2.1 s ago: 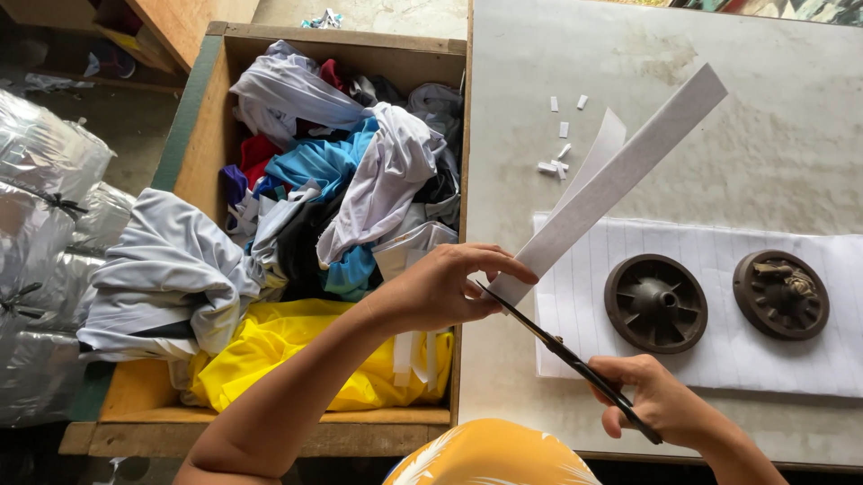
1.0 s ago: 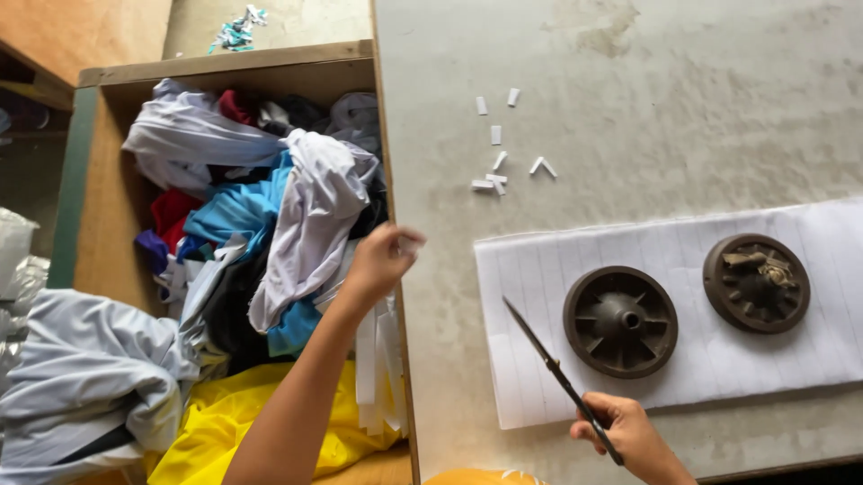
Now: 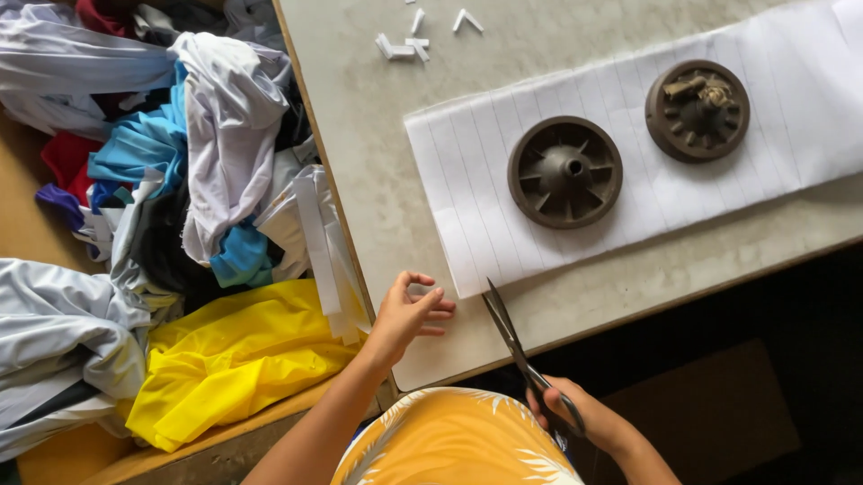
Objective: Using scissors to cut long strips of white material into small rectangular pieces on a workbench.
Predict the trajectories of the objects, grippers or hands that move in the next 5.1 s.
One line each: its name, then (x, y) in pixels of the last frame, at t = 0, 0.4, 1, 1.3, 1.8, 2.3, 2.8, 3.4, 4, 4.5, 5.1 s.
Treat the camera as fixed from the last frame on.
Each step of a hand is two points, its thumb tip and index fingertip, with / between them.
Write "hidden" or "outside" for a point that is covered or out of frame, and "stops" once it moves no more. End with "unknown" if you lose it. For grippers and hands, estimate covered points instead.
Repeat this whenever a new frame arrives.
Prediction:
large black scissors: (525, 364) (511, 360) (502, 349) (501, 349) (501, 347) (501, 347) (500, 347) (499, 347) (496, 338) (493, 328) (494, 326)
left hand: (440, 287)/(432, 286) (466, 283)/(452, 280) (464, 283)/(465, 273) (464, 283)/(467, 270) (464, 283)/(465, 271) (465, 284)/(458, 260) (465, 285)/(459, 260) (466, 284)/(458, 260) (465, 285)/(458, 261) (465, 285)/(459, 260) (451, 252)/(444, 230)
right hand: (556, 397)/(540, 415) (520, 387)/(516, 400) (510, 377)/(509, 393) (503, 375)/(509, 393) (503, 373)/(509, 393) (500, 374)/(508, 393) (500, 375)/(508, 394) (497, 377)/(506, 394) (491, 364)/(506, 387) (487, 350)/(506, 377) (487, 351)/(506, 377)

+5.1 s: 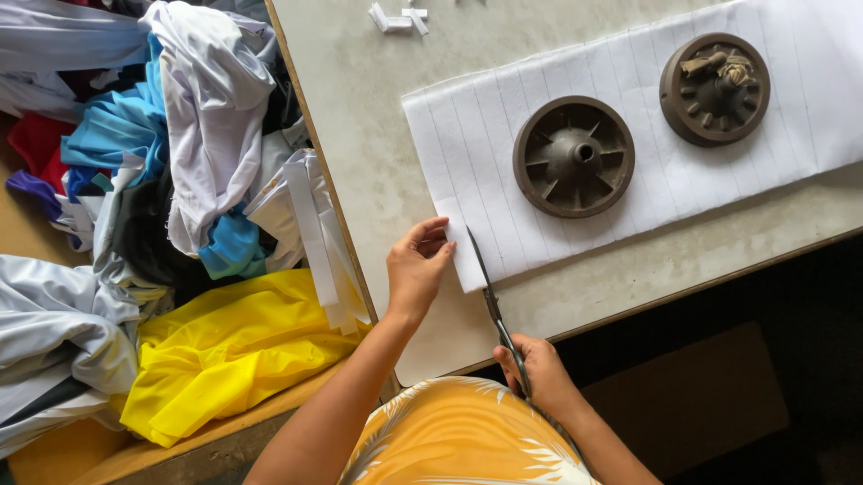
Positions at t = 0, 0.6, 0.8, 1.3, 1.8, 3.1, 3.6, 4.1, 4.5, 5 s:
large black scissors: (499, 322) (494, 308) (493, 301) (489, 288) (487, 277) (480, 253) (476, 241) (474, 236) (469, 224) (465, 218)
left hand: (455, 245)/(448, 222) (453, 245)/(449, 222) (453, 246)/(449, 222) (447, 216)/(442, 193) (442, 211)/(440, 187) (433, 180)/(433, 156) (434, 176)/(433, 153) (424, 157)/(424, 132) (422, 157)/(422, 132) (419, 131)/(414, 110)
right hand: (493, 348)/(511, 373) (488, 339)/(511, 364) (485, 328)/(507, 355) (482, 315)/(503, 341) (477, 301)/(498, 327) (469, 276)/(482, 303) (466, 265)/(486, 295) (463, 259)/(484, 290) (456, 244)/(480, 274) (454, 238)/(479, 267)

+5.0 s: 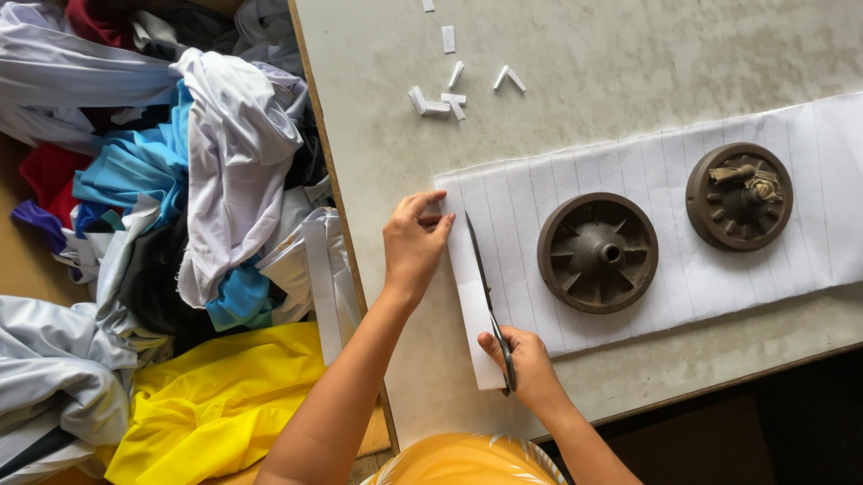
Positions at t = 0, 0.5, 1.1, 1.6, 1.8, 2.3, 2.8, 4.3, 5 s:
large black scissors: (489, 309) (485, 290) (477, 263) (481, 264) (510, 308) (551, 414) (559, 345) outside (570, 409)
long white strip: (468, 283) (468, 283) (462, 280) (464, 285) (413, 316) (362, 478) (374, 418) (488, 271) (543, 205)
left hand: (451, 218)/(449, 198) (446, 213)/(446, 191) (444, 214)/(440, 186) (442, 214)/(439, 188) (424, 250)/(433, 220) (399, 414)/(444, 396) (415, 342)/(462, 325) (432, 382)/(442, 369) (397, 412)/(439, 388)
right hand: (478, 331)/(501, 360) (473, 313)/(507, 338) (462, 282)/(482, 315) (470, 295)/(491, 320) (530, 368)/(524, 360) outside/(609, 459) (601, 434)/(616, 400) (589, 150)/(625, 127) outside/(611, 446)

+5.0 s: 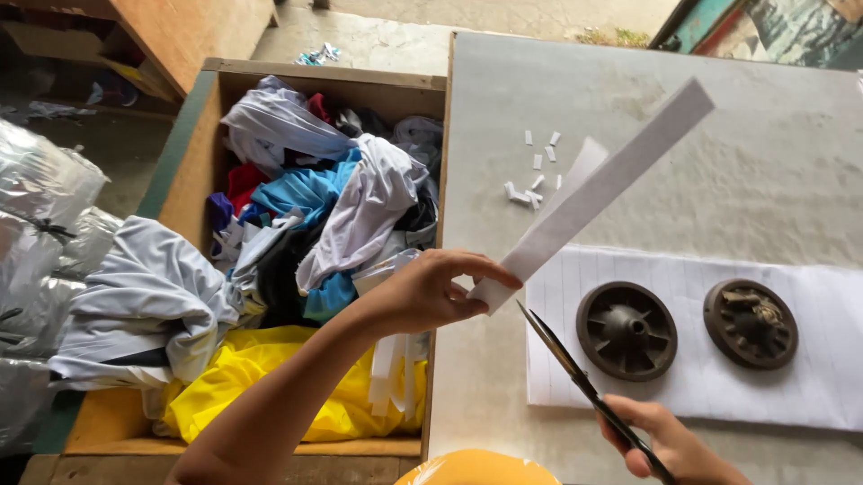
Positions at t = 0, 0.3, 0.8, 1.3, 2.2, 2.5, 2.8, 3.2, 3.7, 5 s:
large black scissors: (591, 391) (571, 383) (554, 380) (568, 423) outside outside (564, 484) (559, 480) (555, 480) (550, 472)
long white strip: (596, 195) (619, 207) (595, 199) (394, 329) (390, 342) stops
left hand: (484, 307)/(519, 286) (498, 316)/(538, 295) (474, 326)/(504, 300) (381, 418)/(394, 390) (502, 294)/(504, 287) (515, 400)/(505, 399) (540, 394)/(522, 389) (537, 397)/(538, 390) (537, 398)/(541, 390) (537, 398)/(539, 375)
right hand: (638, 459)/(621, 446) (590, 445)/(617, 431) (579, 451)/(610, 433) (593, 475)/(613, 474) outside outside outside outside outside outside

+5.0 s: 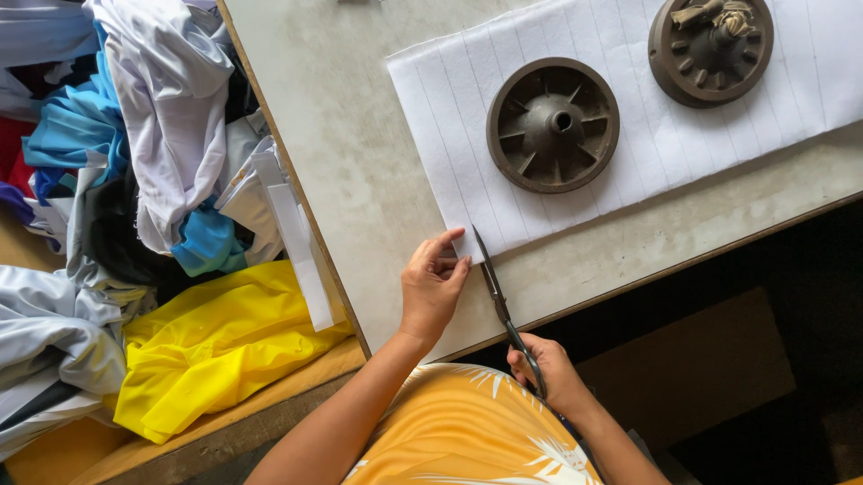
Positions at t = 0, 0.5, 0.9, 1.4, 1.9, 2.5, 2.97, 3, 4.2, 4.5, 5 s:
large black scissors: (507, 319) (504, 311) (504, 310) (501, 297) (496, 280) (489, 265) (488, 253) (487, 251) (477, 225) (472, 209) (464, 192)
left hand: (467, 259)/(463, 232) (467, 259)/(462, 233) (467, 258)/(462, 234) (455, 227)/(449, 206) (452, 226)/(450, 206) (451, 216)/(446, 196) (433, 181)/(433, 160) (433, 180)/(432, 160) (421, 143)/(419, 119) (421, 142)/(418, 117) (420, 129)/(414, 102)
right hand: (508, 351)/(514, 367) (501, 339)/(515, 360) (502, 339)/(514, 359) (496, 326)/(515, 350) (491, 310)/(512, 337) (484, 292)/(505, 316) (481, 280)/(506, 307) (481, 280)/(505, 306) (468, 252)/(482, 279) (463, 235)/(484, 266) (455, 215)/(480, 247)

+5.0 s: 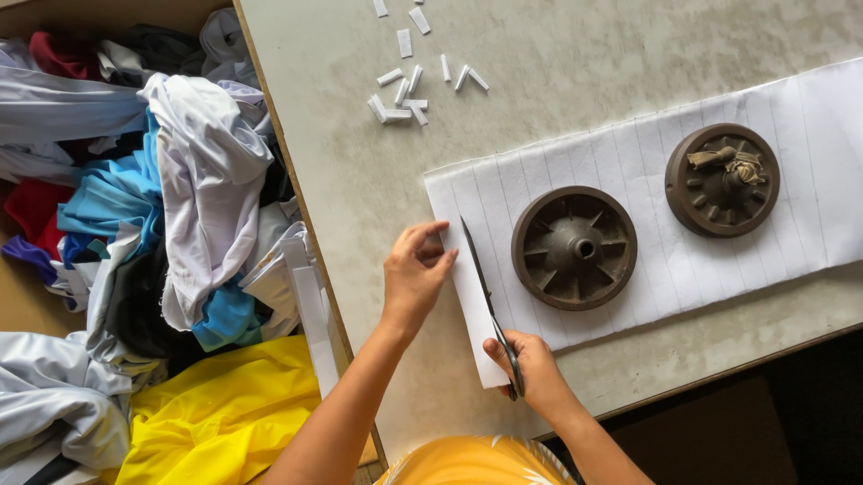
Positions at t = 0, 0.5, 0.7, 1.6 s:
large black scissors: (491, 310) (489, 303) (486, 289) (480, 261)
left hand: (453, 251)/(449, 225) (443, 227)/(444, 206) stops
right hand: (482, 336)/(503, 365) (479, 329)/(512, 352) (477, 315)/(509, 339) (469, 283)/(504, 306)

